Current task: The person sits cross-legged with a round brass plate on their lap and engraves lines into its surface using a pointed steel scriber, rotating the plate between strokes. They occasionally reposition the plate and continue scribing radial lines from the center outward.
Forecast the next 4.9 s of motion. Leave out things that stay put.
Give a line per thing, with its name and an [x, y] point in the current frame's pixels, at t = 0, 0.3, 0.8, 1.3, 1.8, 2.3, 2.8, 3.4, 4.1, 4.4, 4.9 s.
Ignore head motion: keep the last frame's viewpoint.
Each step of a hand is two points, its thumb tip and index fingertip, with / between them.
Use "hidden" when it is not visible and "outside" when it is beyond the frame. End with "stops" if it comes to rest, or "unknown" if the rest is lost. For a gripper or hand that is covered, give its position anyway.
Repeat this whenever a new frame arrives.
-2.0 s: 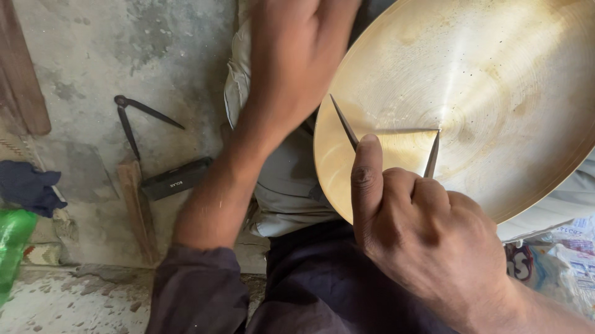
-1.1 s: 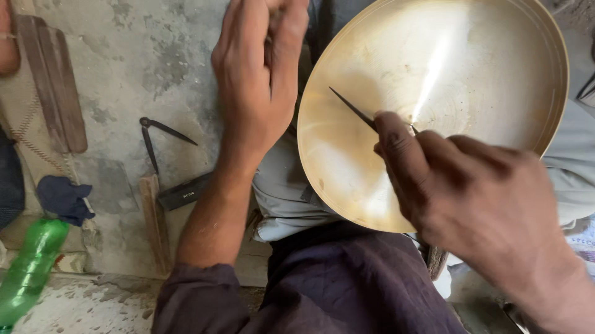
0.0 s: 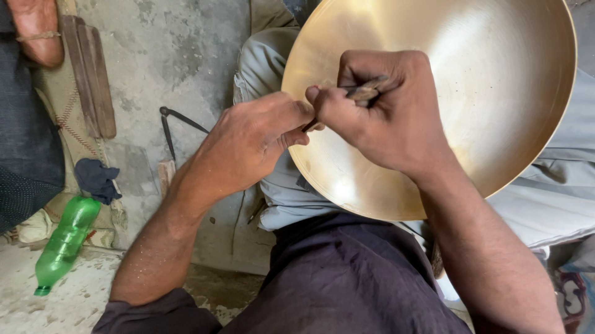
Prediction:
round brass plate: [430, 88] [430, 88] [430, 88] [430, 88] [430, 88] [430, 88] [424, 93] [417, 99] [428, 113] [424, 113] [418, 107]
steel scribing divider: [346, 100] [344, 89] [346, 87] [342, 92] [344, 93] [380, 66] [417, 120] [394, 50] [368, 70] [364, 80] [366, 61]
left hand: [301, 131]/[313, 119] [302, 121]/[313, 111] [305, 125]/[314, 112] [294, 128]/[309, 120] [292, 128]/[309, 120] [311, 60]/[307, 33] [288, 99]/[279, 70] [296, 114]/[286, 82] [313, 126]/[308, 91] [311, 103]/[310, 65] [306, 61]/[314, 27]
right hand: [320, 91]/[361, 117] [324, 77]/[357, 110] [327, 75]/[357, 112] [319, 79]/[358, 115] [316, 81]/[361, 117] [369, 58]/[399, 105] [430, 129]/[440, 117] [394, 80]/[414, 109] [365, 104]/[374, 122] [363, 124]/[369, 124] [366, 83]/[374, 99]

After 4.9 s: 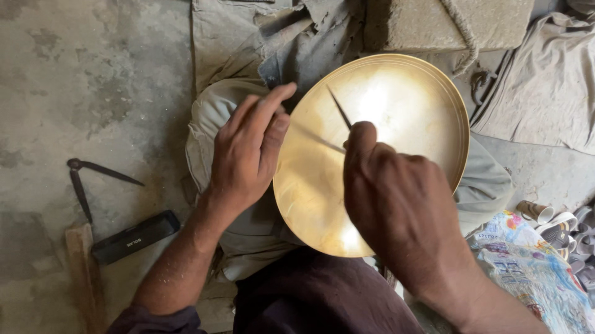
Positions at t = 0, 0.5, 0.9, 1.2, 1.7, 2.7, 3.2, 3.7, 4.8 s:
round brass plate: [372, 155] [375, 154] [373, 152] [373, 150] [379, 147] stops
steel scribing divider: [351, 130] [344, 134] [339, 144] [341, 143] [343, 140] [341, 135] [335, 152] [327, 163] [344, 153]
left hand: [285, 122]/[287, 91] [285, 178]/[278, 151] [296, 128]/[299, 100] [299, 100]/[308, 79] [289, 191]/[279, 162] [264, 159]/[271, 136] [283, 184]/[278, 156] [302, 103]/[309, 85] [285, 177]/[279, 141]
right hand: [354, 148]/[360, 160] [350, 163]/[359, 170] [349, 176]/[355, 183] [350, 161]/[356, 177] [353, 166]/[359, 173] [352, 163]/[359, 170] [346, 181]/[352, 184] [346, 190]/[349, 186] [357, 187]/[366, 179]

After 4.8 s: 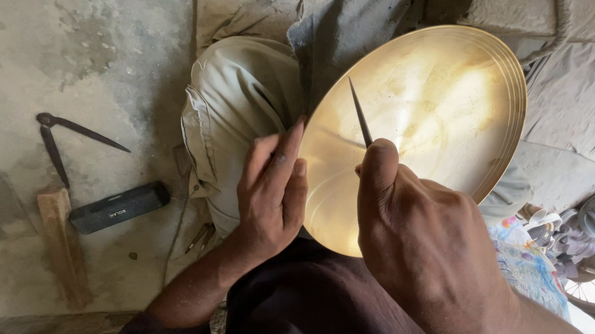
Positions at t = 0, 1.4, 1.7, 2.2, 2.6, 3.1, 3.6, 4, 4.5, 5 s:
round brass plate: [413, 139] [413, 137] [414, 136] [416, 134] [421, 144] [417, 140] [445, 167] [445, 167] [417, 151] [446, 165]
steel scribing divider: [369, 144] [364, 151] [355, 160] [358, 183] [371, 142] [355, 179] [426, 158] [570, 160] [567, 252] [558, 244]
left hand: [299, 164]/[297, 123] [296, 164]/[297, 127] [307, 126]/[315, 89] [354, 58]/[371, 38] [315, 65]/[313, 49] [303, 119]/[314, 85] [265, 155]/[260, 118] [271, 192]/[252, 160] [267, 158]/[244, 129] [262, 159]/[253, 124]
right hand: [380, 185]/[390, 176] [366, 181]/[377, 177] [373, 200]/[371, 183] [358, 222]/[362, 182] [375, 180]/[389, 190] [370, 213]/[366, 178] [428, 174]/[439, 150] outside/[573, 162] [573, 249]/outside [565, 258]/[579, 243]

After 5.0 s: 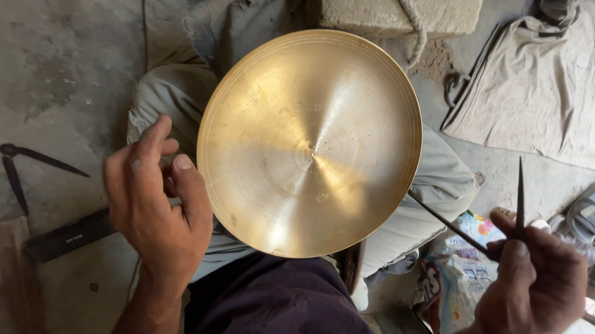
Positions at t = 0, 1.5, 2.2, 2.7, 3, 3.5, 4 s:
steel scribing divider: [507, 237] [356, 161] [333, 157] [265, 131] [268, 139] stops
left hand: [187, 163]/[169, 128] [306, 181]/[319, 155] [280, 180]/[289, 158] [244, 181]/[240, 167] [238, 179]/[239, 165] stops
right hand: [515, 251]/[525, 233] [371, 145]/[387, 178] [330, 138]/[363, 172] [244, 123]/[294, 157] [248, 134]/[301, 160] stops

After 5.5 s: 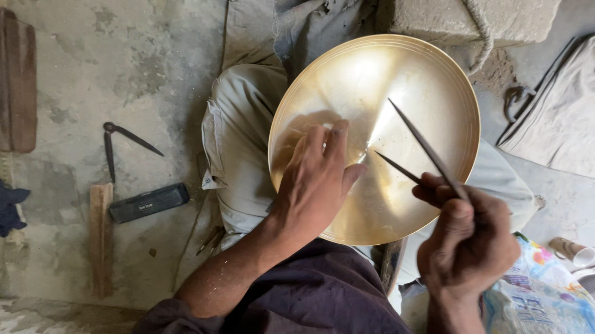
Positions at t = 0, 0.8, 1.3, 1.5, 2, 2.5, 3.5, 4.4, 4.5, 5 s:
steel scribing divider: [437, 172] [410, 177] [409, 174] [408, 173] [397, 148] [412, 129] [328, 139] [401, 98] stops
left hand: [359, 168]/[340, 123] [369, 164]/[347, 121] [370, 164]/[348, 121] [370, 164]/[348, 121] [370, 167]/[349, 117] [361, 161]/[344, 125] [295, 178]/[279, 147] [393, 146]/[369, 70] [386, 145]/[370, 73] [382, 149]/[363, 74]
right hand: [458, 197]/[452, 192] [433, 201]/[433, 192] [429, 200]/[432, 192] [426, 193]/[428, 187] [396, 159]/[410, 133] [411, 137]/[418, 132] [335, 153]/[350, 146] [396, 90]/[393, 77] [395, 89]/[392, 76] [395, 90]/[387, 82]

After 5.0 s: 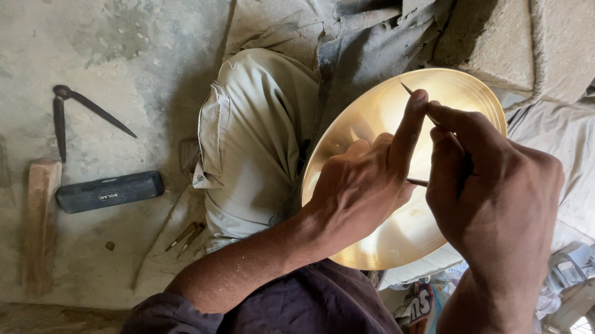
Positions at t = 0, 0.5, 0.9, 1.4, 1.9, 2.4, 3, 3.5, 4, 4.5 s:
steel scribing divider: [447, 135] [447, 134] [427, 124] [388, 131] [370, 151] [400, 123] [393, 135] [387, 138] [417, 125] [400, 131]
left hand: [398, 171]/[410, 99] [402, 174]/[409, 98] [330, 168]/[318, 130] [313, 164]/[312, 131] [341, 106]/[346, 82] [306, 197]/[303, 165] [315, 166]/[317, 134] [341, 125]/[347, 95] [314, 150]/[314, 121] [318, 167]/[321, 128]
right hand: [448, 128]/[437, 116] [445, 126]/[436, 119] [434, 130]/[439, 125] [385, 156]/[396, 147] [378, 168]/[386, 145] [391, 146]/[404, 141] [386, 159]/[400, 155] [383, 164]/[396, 150] [413, 141]/[418, 149] [395, 156]/[410, 135]

